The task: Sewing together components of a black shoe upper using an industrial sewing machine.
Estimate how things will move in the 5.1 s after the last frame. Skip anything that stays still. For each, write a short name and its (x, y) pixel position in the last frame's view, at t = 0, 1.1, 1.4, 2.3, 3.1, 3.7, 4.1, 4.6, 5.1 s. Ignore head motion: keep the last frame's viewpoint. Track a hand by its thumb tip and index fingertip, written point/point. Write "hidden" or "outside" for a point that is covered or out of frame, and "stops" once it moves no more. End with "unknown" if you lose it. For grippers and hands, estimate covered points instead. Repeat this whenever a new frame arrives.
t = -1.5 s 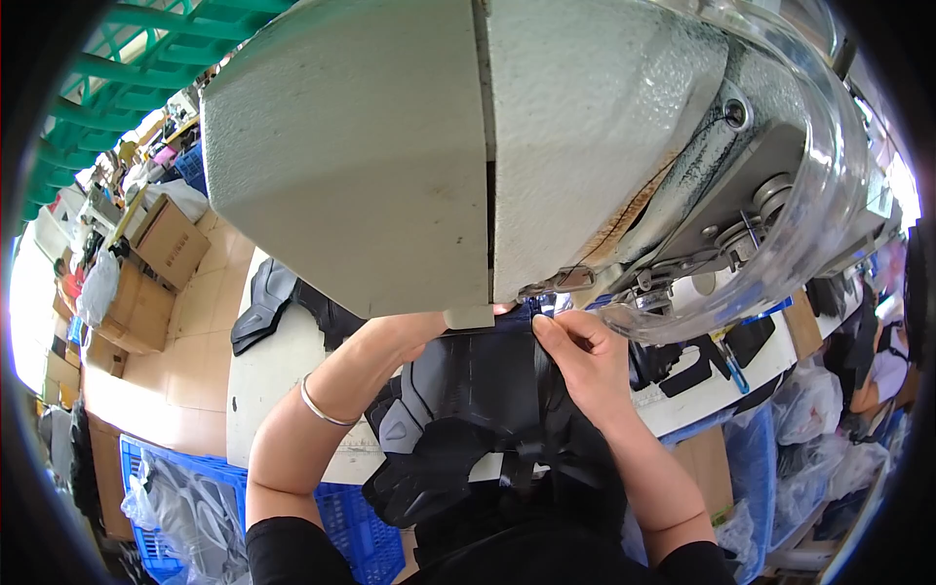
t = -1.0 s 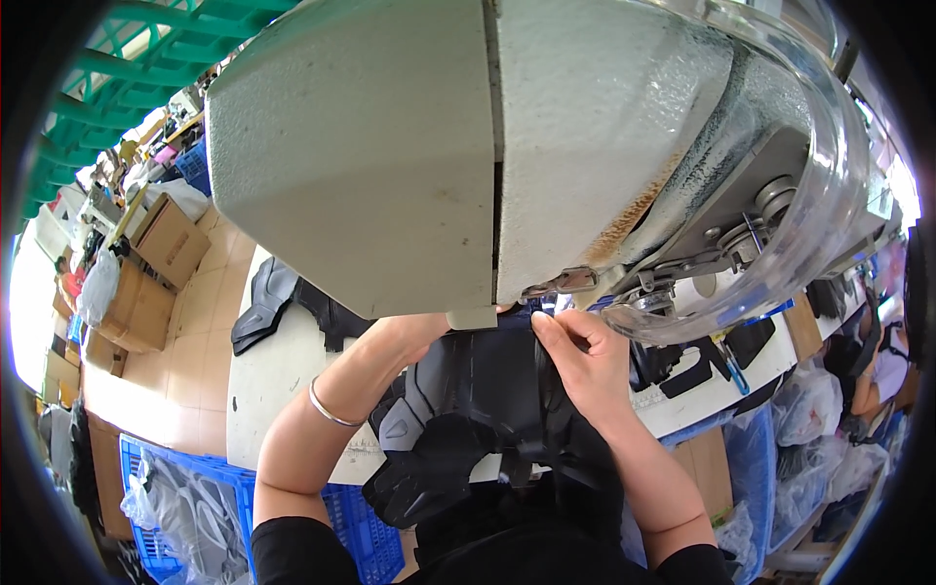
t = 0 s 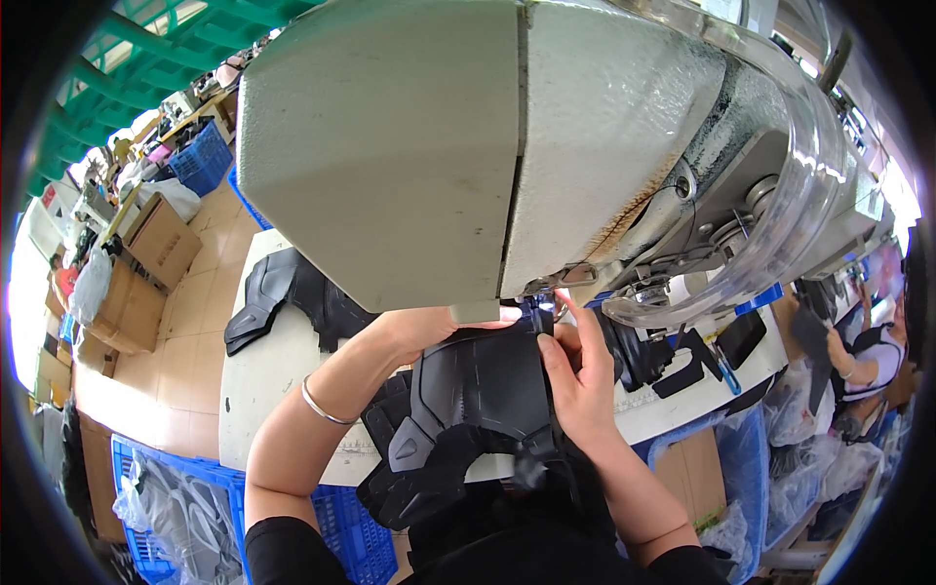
black shoe upper with back strip: (509, 389) (508, 390) (507, 389) (525, 379) (533, 375) (527, 368) (537, 365) (541, 361) (540, 357)
left hand: (504, 319)/(505, 294) (495, 294)/(509, 284) (516, 307)/(512, 269) (501, 369)/(513, 334) (506, 355)/(514, 328) (495, 345)/(507, 316) (506, 366)/(517, 351) (513, 363)/(516, 355) (506, 354)/(516, 344)
right hand: (544, 342)/(555, 294) (544, 345)/(548, 306) (546, 331)/(548, 297) (537, 378)/(540, 376) (541, 366)/(563, 398) (539, 370)/(549, 399) (545, 388)/(555, 408) (544, 386)/(555, 411) (544, 373)/(561, 404)

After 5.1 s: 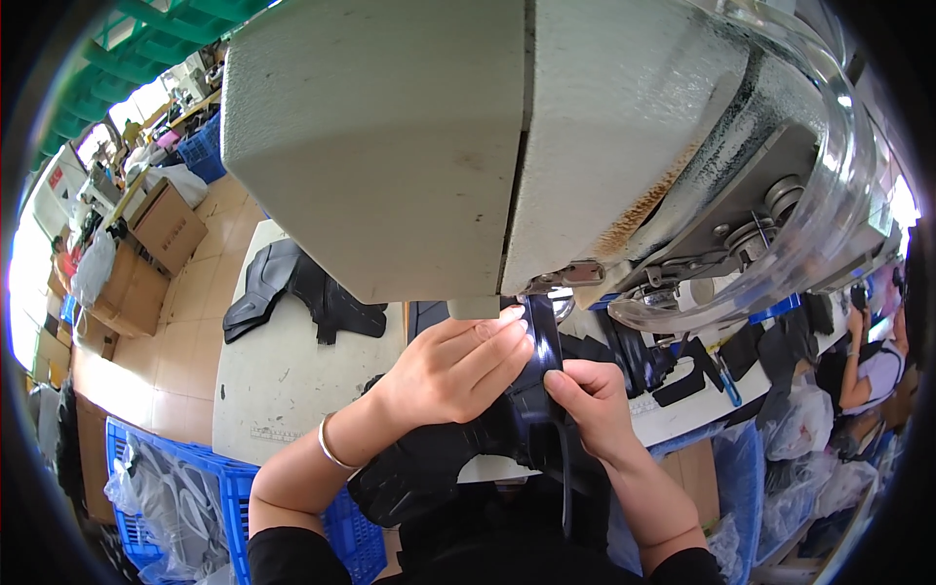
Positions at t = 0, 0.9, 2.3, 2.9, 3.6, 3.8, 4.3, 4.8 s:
black shoe upper with back strip: (540, 358) (529, 355) (557, 348) (552, 333) (557, 329) (559, 327) (564, 336) (559, 328)
left hand: (505, 354)/(517, 344) (492, 346)/(512, 329) (496, 343)/(514, 328) (500, 347)/(517, 334) (498, 339)/(514, 325) (497, 331)/(515, 317) (502, 333)/(515, 324) (498, 343)/(514, 327)
right hand: (543, 375)/(559, 408) (536, 343)/(537, 369) (607, 365)/(594, 361) (544, 359)/(535, 362) (540, 354)/(534, 343) (545, 361)/(544, 347) (581, 354)/(593, 329) (542, 358)/(531, 348)

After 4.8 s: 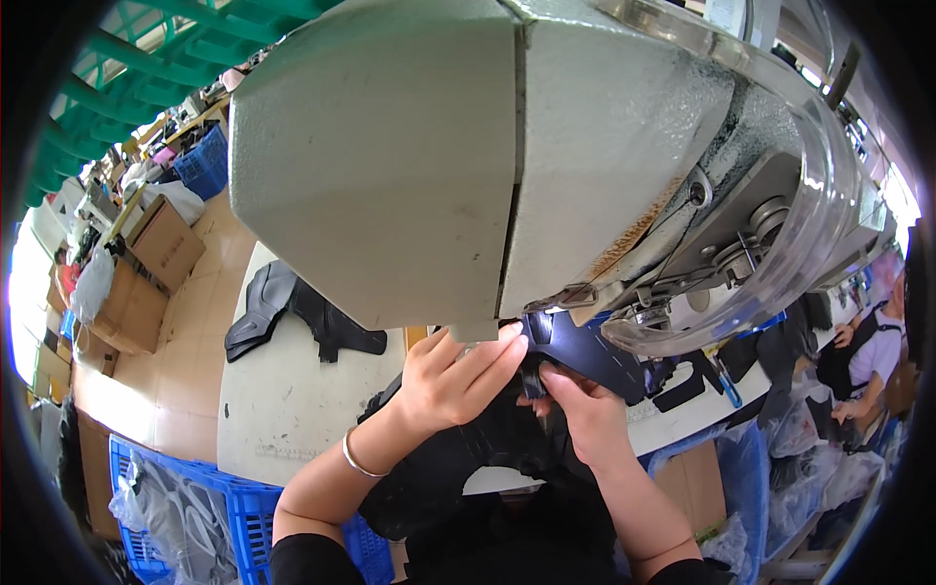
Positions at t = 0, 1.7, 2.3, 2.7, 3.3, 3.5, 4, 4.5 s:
black shoe upper with back strip: (559, 341) (559, 344) (560, 333) (563, 329) (550, 328) (547, 330) (528, 328) (542, 333)
left hand: (500, 357)/(514, 341) (502, 364)/(518, 345) (503, 356)/(516, 335) (502, 344)/(516, 324) (507, 332)/(520, 325) (502, 331)/(518, 324) (499, 327)/(511, 322) (494, 326)/(509, 319)
right hand: (543, 371)/(532, 360) (540, 374)/(533, 370) (544, 360)/(530, 366) (544, 355)/(532, 358) (616, 306)/(612, 309) (624, 296)/(618, 300) (557, 303)/(553, 285) (544, 298)/(544, 280)

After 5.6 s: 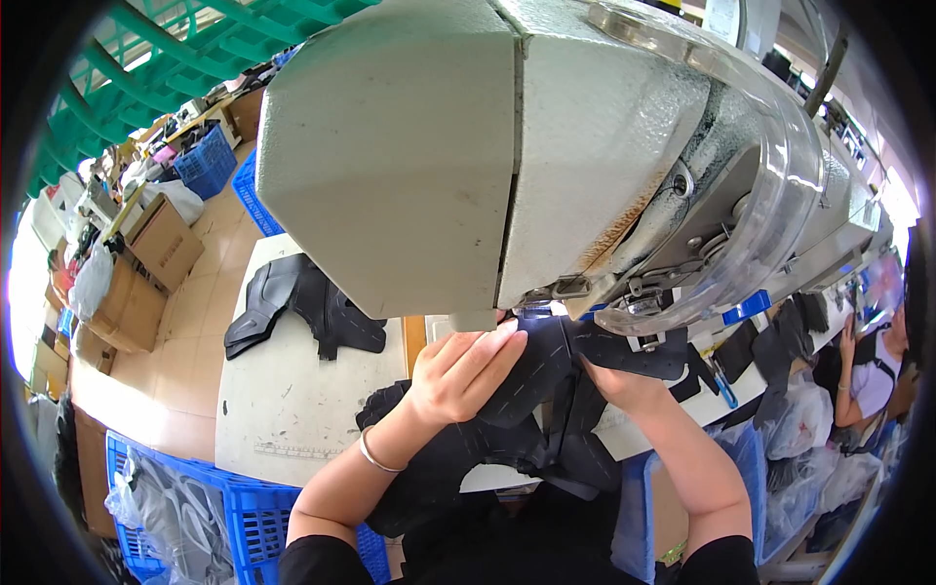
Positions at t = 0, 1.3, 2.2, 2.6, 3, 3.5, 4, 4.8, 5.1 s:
black shoe upper with back strip: (559, 354) (545, 349) (531, 344) (524, 343) (553, 392) (548, 396) (541, 398) (533, 390) (530, 393)
left hand: (499, 351)/(516, 331) (506, 347)/(518, 323) (503, 354)/(511, 320) (497, 340)/(477, 322) (510, 372)/(549, 375) (509, 359)/(534, 349) (528, 389)/(513, 355) (498, 358)/(510, 345) (495, 357)/(506, 348)
right hand: (579, 345)/(569, 325) (597, 337)/(572, 326) (591, 342)/(576, 321) (615, 336)/(595, 333) (559, 461)/(550, 453) (543, 472)/(541, 461) (550, 346)/(563, 353) (547, 342)/(587, 365) (541, 344)/(587, 366)

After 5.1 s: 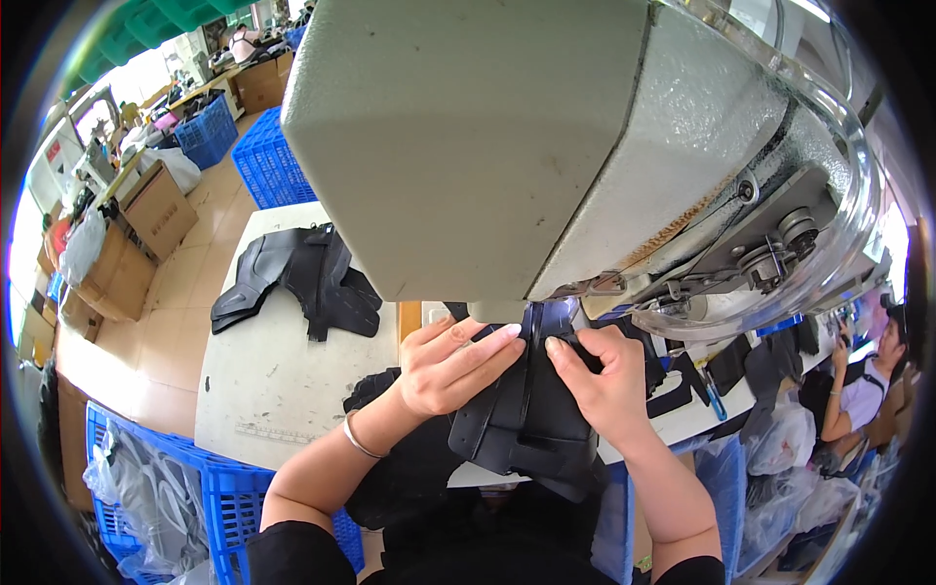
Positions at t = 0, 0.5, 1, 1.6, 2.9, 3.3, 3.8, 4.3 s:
black shoe upper with back strip: (532, 392) (542, 394) (545, 385) (544, 375) (544, 360) (543, 361) (546, 360) (552, 362)
left hand: (498, 352)/(511, 343) (504, 350)/(519, 338) (503, 339)/(521, 327) (499, 339)/(519, 325) (538, 400)/(523, 350) (534, 397)/(520, 358) (480, 384)/(500, 358) (501, 371)/(520, 353)
right hand: (549, 342)/(592, 368) (557, 343)/(558, 336) (556, 333)/(566, 316) (551, 318)/(557, 318) (564, 408)/(555, 394) (549, 401)/(547, 384) (549, 402)/(549, 390) (553, 404)/(549, 395)

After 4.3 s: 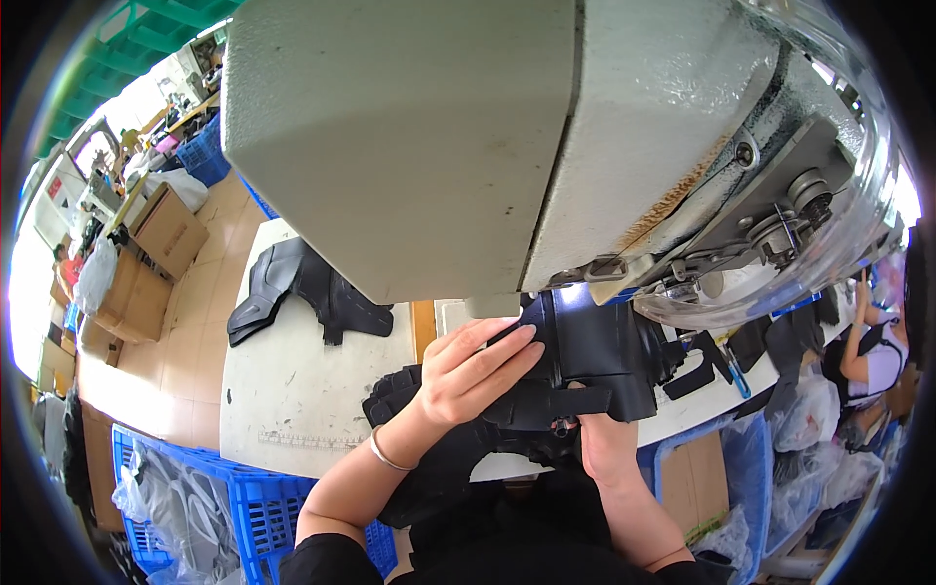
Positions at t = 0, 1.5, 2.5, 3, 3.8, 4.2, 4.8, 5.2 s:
black shoe upper with back strip: (565, 351) (569, 345) (567, 339) (571, 343) (568, 336) (569, 329) (568, 319) (566, 318)
left hand: (513, 364)/(530, 344) (517, 335)/(528, 323) (514, 364)/(530, 348) (513, 368)/(530, 352) (510, 356)/(527, 338) (508, 340)/(527, 323) stops
right hand: (569, 395)/(564, 385) (564, 373)/(565, 367) (571, 356)/(572, 357) (572, 363)/(571, 359) (564, 351)/(562, 345) (563, 338)/(558, 335) stops

